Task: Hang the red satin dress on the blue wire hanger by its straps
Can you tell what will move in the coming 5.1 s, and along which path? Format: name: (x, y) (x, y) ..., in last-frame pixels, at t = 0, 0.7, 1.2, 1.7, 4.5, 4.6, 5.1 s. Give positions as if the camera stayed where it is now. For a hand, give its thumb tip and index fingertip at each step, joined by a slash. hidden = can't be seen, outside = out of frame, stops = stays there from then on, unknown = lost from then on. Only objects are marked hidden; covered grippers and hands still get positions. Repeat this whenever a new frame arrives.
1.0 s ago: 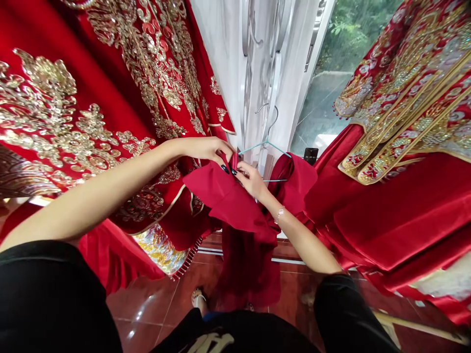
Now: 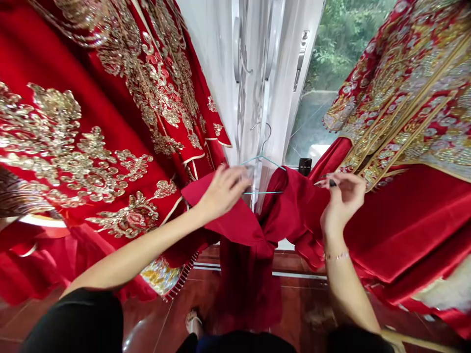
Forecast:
red satin dress: (252, 235) (258, 244) (252, 241) (245, 238) (249, 278) (252, 289) (261, 285)
left hand: (243, 192)/(252, 182) (292, 184)/(289, 184) (232, 190)/(210, 163) (220, 183)/(215, 165) unknown
right hand: (325, 183)/(332, 178) (279, 170)/(272, 160) (278, 184)/(289, 164) (286, 185)/(284, 164) (294, 248)/(302, 241) (288, 249)/(296, 242) (289, 252)/(297, 243)

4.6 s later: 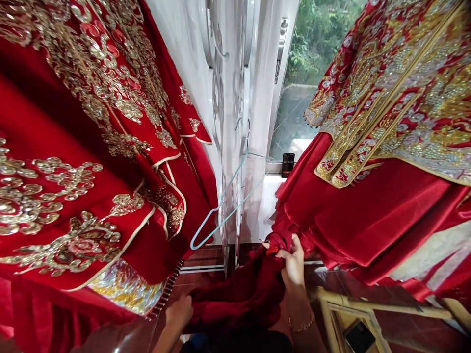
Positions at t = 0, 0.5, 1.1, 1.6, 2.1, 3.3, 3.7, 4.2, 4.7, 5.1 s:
red satin dress: (241, 292) (250, 288) (242, 286) (236, 289) (246, 282) (250, 267) (247, 260) (240, 267) (242, 273) (234, 284)
left hand: (188, 307)/(192, 307) (207, 302)/(213, 303) (217, 270)/(228, 259) (242, 252)/(246, 254) (219, 248)/(229, 243) (198, 265)/(204, 252) (195, 267)/(197, 247) (188, 269)/(190, 249) (195, 272)/(197, 255) (197, 269)/(203, 254)
right hand: (277, 250)/(284, 241) (277, 253)/(285, 243) (272, 258)/(281, 240) (251, 272)/(259, 240) (286, 254)/(290, 241) (309, 217)/(305, 207) (295, 188)/(291, 181) (283, 184)/(280, 183) (293, 192)/(289, 185) (281, 188)/(277, 177)

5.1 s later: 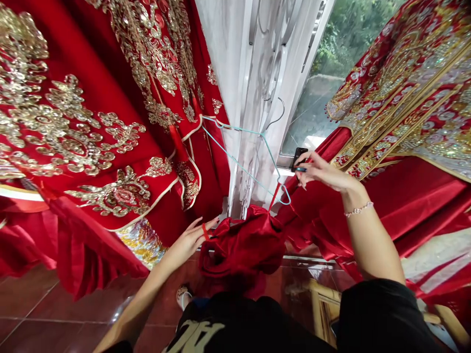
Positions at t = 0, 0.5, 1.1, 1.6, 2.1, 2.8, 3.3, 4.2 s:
red satin dress: (243, 250) (239, 245) (238, 244) (237, 243) (240, 244) (248, 239) (247, 237) (247, 228)
light blue wire hanger: (254, 157) (266, 162) (265, 163) (267, 162) (259, 162) (260, 158) stops
left hand: (211, 234)/(216, 223) (195, 159)/(208, 162) (161, 137)/(191, 155) (181, 129)/(206, 146) (225, 137)/(214, 150) (214, 228)/(212, 225) (199, 191)/(198, 192) (192, 184)/(188, 184)
right hand: (295, 173)/(291, 163) (300, 181)/(290, 165) (305, 176)/(295, 160) (302, 178)/(292, 161) (294, 180)/(285, 164) (281, 224)/(277, 218) (309, 210)/(300, 206) (306, 183)/(315, 167)

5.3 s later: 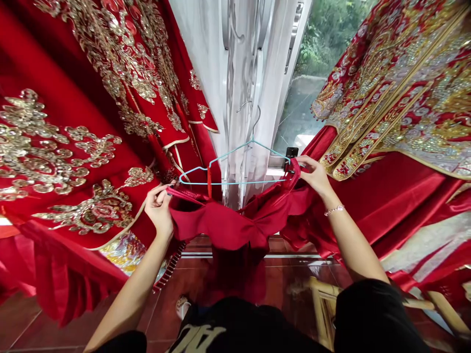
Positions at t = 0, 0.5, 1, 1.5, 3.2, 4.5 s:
red satin dress: (239, 235) (231, 232) (230, 231) (234, 228) (236, 219) (240, 224)
left hand: (172, 190)/(166, 187) (184, 161)/(174, 146) (207, 160)/(209, 139) (192, 179)/(195, 158) (231, 143)/(226, 140) (209, 166)/(214, 148)
right hand: (293, 170)/(293, 163) (289, 169)/(288, 168) (289, 167)/(287, 167) (294, 175)/(292, 167) (283, 151)/(278, 157) (280, 182)/(284, 161)

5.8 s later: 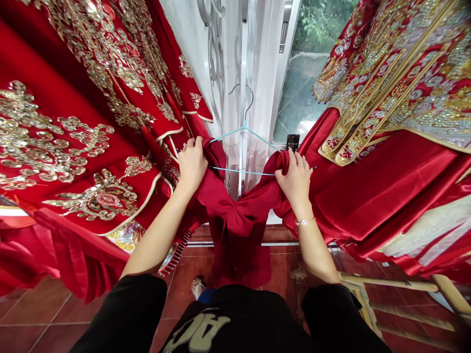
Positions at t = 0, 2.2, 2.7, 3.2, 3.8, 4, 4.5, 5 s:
red satin dress: (240, 214) (241, 259) (239, 263) (240, 263) (240, 251) (236, 254) (236, 259) (241, 257)
right hand: (280, 171)/(288, 151) (270, 242)/(269, 231) (275, 244)/(274, 233) (273, 242)/(272, 230) (284, 225)/(282, 211) (276, 226)/(274, 209) (264, 234)/(259, 210) (276, 231)/(273, 207)

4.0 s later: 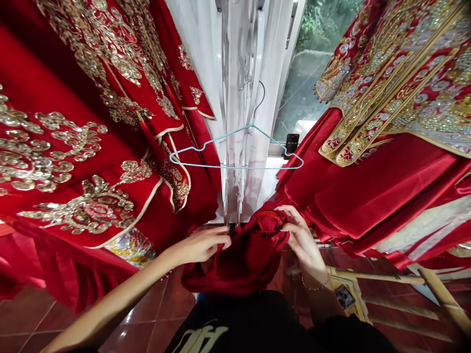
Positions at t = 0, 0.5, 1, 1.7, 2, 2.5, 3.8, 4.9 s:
red satin dress: (241, 258) (243, 264) (248, 261) (238, 269) (231, 267) (238, 269) (238, 262) (243, 230)
left hand: (213, 249)/(223, 254) (259, 235)/(262, 215) (253, 229)/(249, 229) (253, 223)/(240, 222) (242, 221)/(229, 218) (244, 230)/(231, 226) (189, 267)/(188, 257) (169, 182)/(174, 182)
right hand: (282, 229)/(279, 211) (272, 238)/(266, 212) (282, 234)/(279, 209) (251, 227)/(248, 233) (240, 270)/(240, 274) (263, 255)/(268, 250) (278, 229)/(277, 229) (307, 174)/(312, 163)

